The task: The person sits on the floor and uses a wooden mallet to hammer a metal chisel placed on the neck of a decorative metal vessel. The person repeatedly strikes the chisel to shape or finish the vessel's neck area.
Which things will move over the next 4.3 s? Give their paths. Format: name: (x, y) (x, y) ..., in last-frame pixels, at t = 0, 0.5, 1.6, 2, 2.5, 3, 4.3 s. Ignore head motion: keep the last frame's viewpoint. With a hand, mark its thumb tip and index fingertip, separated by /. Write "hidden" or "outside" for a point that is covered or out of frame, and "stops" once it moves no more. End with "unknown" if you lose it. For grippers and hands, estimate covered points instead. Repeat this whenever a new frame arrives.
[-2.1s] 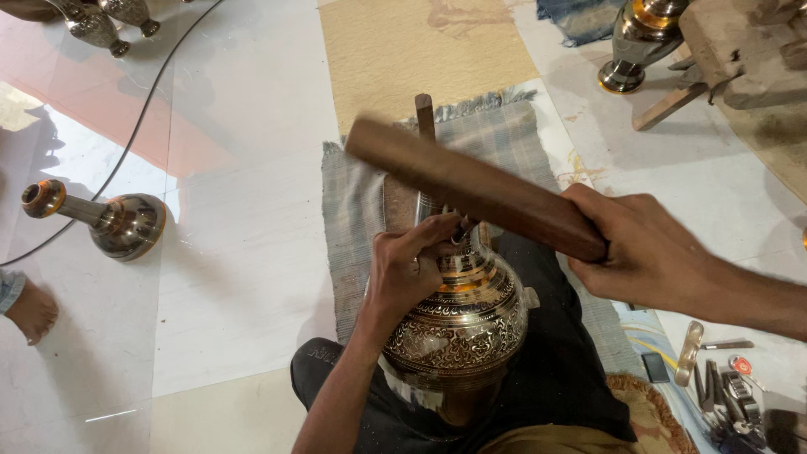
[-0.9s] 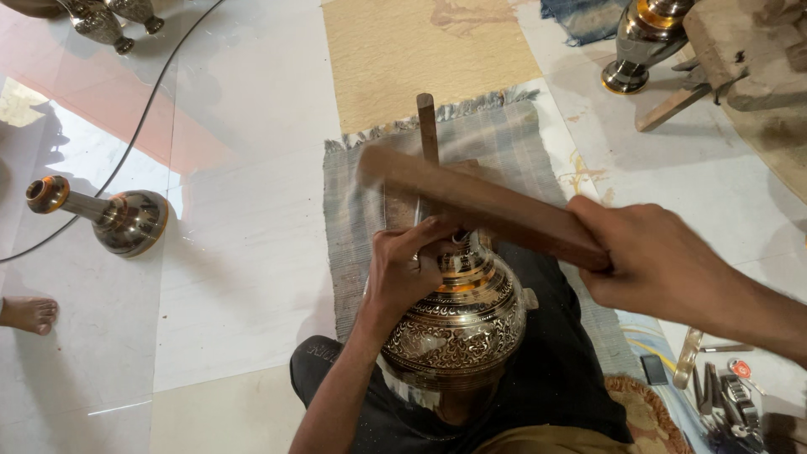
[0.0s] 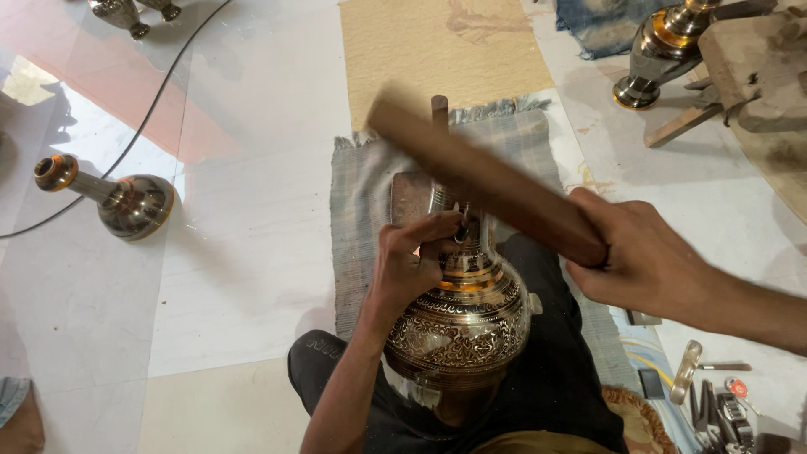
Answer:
wooden mallet stick: (487, 180) (484, 188) (481, 184) (508, 179) (575, 221) (471, 175) (470, 196)
small metal chisel: (463, 228) (467, 228) (472, 225) (440, 203) (461, 223) (463, 223) (460, 229)
left hand: (436, 240)/(459, 219) (436, 239)/(462, 219) (437, 233)/(463, 221) (430, 216)/(439, 198) (435, 229)/(457, 209) (437, 232)/(450, 214) (440, 231)/(453, 214)
right hand: (565, 264)/(566, 229) (568, 260)/(569, 229) (551, 263)/(559, 230) (540, 280)/(544, 242) (573, 329)/(589, 280) (546, 254)/(555, 217) (566, 269)/(564, 228)

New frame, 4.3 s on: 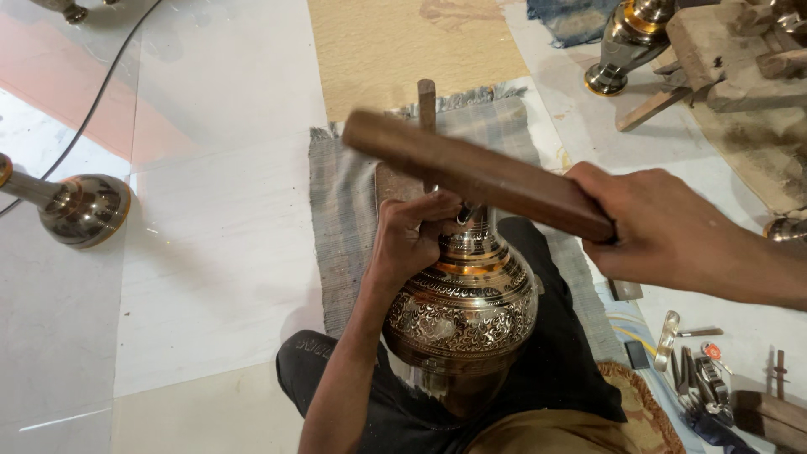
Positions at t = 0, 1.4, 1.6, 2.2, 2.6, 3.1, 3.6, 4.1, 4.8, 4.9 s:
wooden mallet stick: (480, 177) (484, 144) (482, 125) (470, 182) (472, 170) (471, 166) (463, 156) (456, 139) (448, 162) (447, 157)
small metal chisel: (465, 212) (459, 201) (458, 200) (453, 212) (455, 209) (450, 203) (449, 200) (447, 194) (446, 206) (446, 202)
left hand: (444, 214)/(459, 196) (444, 212)/(451, 189) (444, 212)/(451, 189) (444, 213)/(452, 204) (443, 212)/(452, 198) (441, 206)/(446, 190) (438, 213)/(445, 188) (435, 217)/(445, 192) (431, 211)/(437, 188) (432, 211)/(445, 191)
right hand: (579, 244)/(575, 205) (594, 240)/(579, 202) (590, 235)/(577, 197) (584, 231)/(572, 186) (591, 235)/(580, 193) (597, 230)/(586, 193) (579, 221)/(565, 185) (577, 216)/(570, 182) (584, 220)/(569, 182) (576, 219)/(560, 178)

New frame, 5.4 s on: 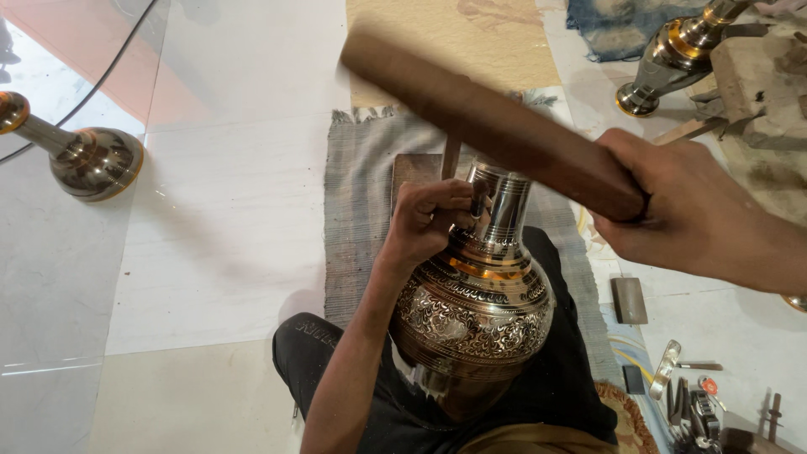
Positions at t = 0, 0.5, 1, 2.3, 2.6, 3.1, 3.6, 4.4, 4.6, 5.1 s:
wooden mallet stick: (496, 124) (607, 254) (556, 297) (621, 249) (592, 262) (604, 270) (632, 268) (634, 266) (632, 264) (613, 263)
small metal chisel: (479, 199) (429, 162) (519, 201) (524, 211) (519, 209) (525, 217) (527, 211) (526, 210) (528, 218) (522, 212)
left hand: (465, 204)/(475, 190) (447, 188)/(444, 160) (478, 216)/(516, 191) (474, 217)/(517, 198) (464, 220)/(510, 198) (464, 220)/(512, 207) (475, 215)/(520, 197) (477, 210)/(518, 194) (470, 215)/(521, 204) (462, 217)/(514, 199)
right hand: (597, 228)/(596, 186) (556, 308)/(565, 304) (558, 345)/(574, 312) (617, 312)/(647, 255) (609, 325)/(625, 269) (614, 330)/(633, 272) (616, 325)/(644, 274) (620, 311)/(649, 268) (623, 312)/(653, 267) (616, 310)/(637, 263)

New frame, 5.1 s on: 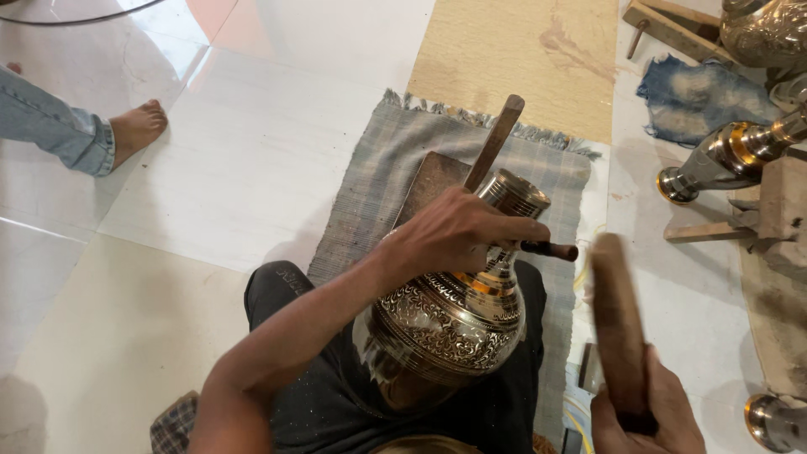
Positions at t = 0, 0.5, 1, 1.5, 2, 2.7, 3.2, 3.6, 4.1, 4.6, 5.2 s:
wooden mallet stick: (620, 334) (626, 331) (659, 334) (599, 304) (618, 300) (650, 300) (623, 295) (620, 294) (618, 283) (617, 249) (550, 399)
small metal chisel: (547, 250) (537, 244) (534, 251) (498, 245) (514, 240) (513, 241) (497, 236) (493, 232) (486, 234) (493, 235) (346, 201)
left hand: (485, 233)/(543, 233) (482, 231)/(537, 225) (494, 250)/(533, 233) (485, 231)/(527, 238) (485, 225)/(518, 232) (477, 224)/(509, 230) (477, 217)/(512, 226) (480, 218)/(487, 236) (485, 223)/(496, 235) (490, 227)/(487, 237) (338, 206)/(358, 192)
right hand: (607, 382)/(646, 344) (626, 396)/(655, 353) (637, 377)/(694, 339) (644, 370)/(655, 316) (662, 379)/(671, 306) (676, 369)/(702, 290) (689, 385)/(686, 292) (695, 378)/(670, 289) (722, 364)/(664, 286) (723, 326)/(668, 243) (523, 400)/(514, 394)

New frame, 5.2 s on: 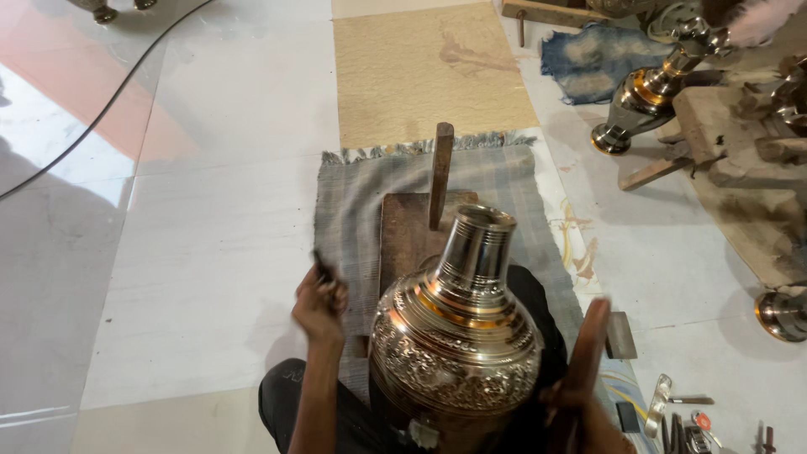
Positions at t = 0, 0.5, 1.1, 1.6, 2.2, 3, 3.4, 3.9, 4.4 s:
wooden mallet stick: (580, 376) (529, 395) (502, 365) (514, 391) (525, 367) (539, 342) (542, 333) (557, 317) (574, 267)
small metal chisel: (324, 271) (314, 325) (303, 388) (293, 380) (281, 371) (499, 272) (486, 281) (490, 284) (483, 269)
large engraved metal vessel: (459, 334) (425, 313) (408, 317) (413, 329) (411, 332) (449, 328) stops
left hand: (319, 279)/(332, 258) (356, 328)/(375, 325) (315, 388)/(314, 371) (326, 378)/(346, 374) (290, 369)/(298, 372) (455, 283)/(499, 261) (449, 288)/(495, 268) (447, 290)/(494, 269) (440, 282)/(484, 261)
right hand: (558, 387)/(548, 385) (514, 428)/(497, 414) (482, 385)/(466, 382) (486, 404)/(464, 382) (489, 391)/(489, 382) (533, 399)/(534, 367) (542, 395)/(545, 354) (575, 382)/(583, 323) (608, 338)/(612, 284)

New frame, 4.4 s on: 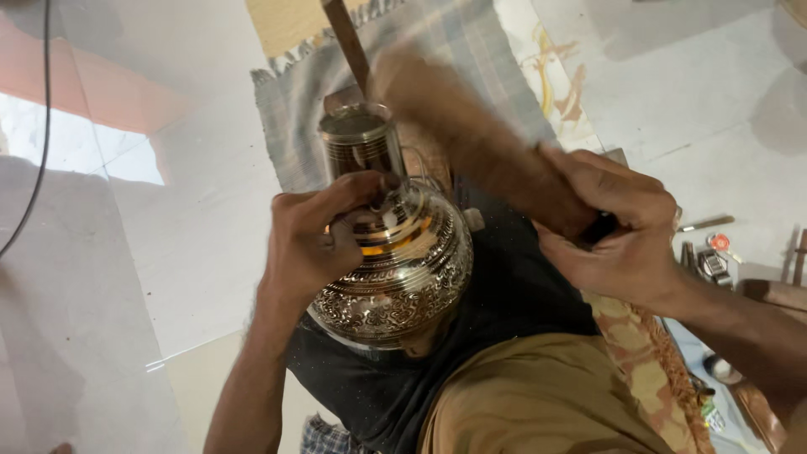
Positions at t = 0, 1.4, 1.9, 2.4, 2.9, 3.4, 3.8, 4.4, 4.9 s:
wooden mallet stick: (494, 151) (510, 179) (479, 198) (472, 208) (470, 180) (440, 196) (432, 187) (415, 192) (452, 182)
small metal chisel: (385, 189) (369, 208) (365, 214) (361, 213) (358, 213) hidden hidden hidden hidden
left hand: (339, 221)/(378, 182) (322, 222)/(365, 191) (320, 225)/(366, 195) (322, 219)/(364, 192) (325, 220)/(358, 198) (328, 212)/(348, 210) (329, 213)/(347, 202) (332, 213)/(342, 202) (325, 208)/(334, 199)
right hand: (556, 230)/(542, 163) (547, 248)/(528, 189) (548, 245)/(524, 188) (561, 250)/(544, 191) (543, 241)/(512, 187) (533, 231)/(486, 181) (525, 226)/(477, 166) (518, 221)/(468, 170) (525, 204)/(464, 165)

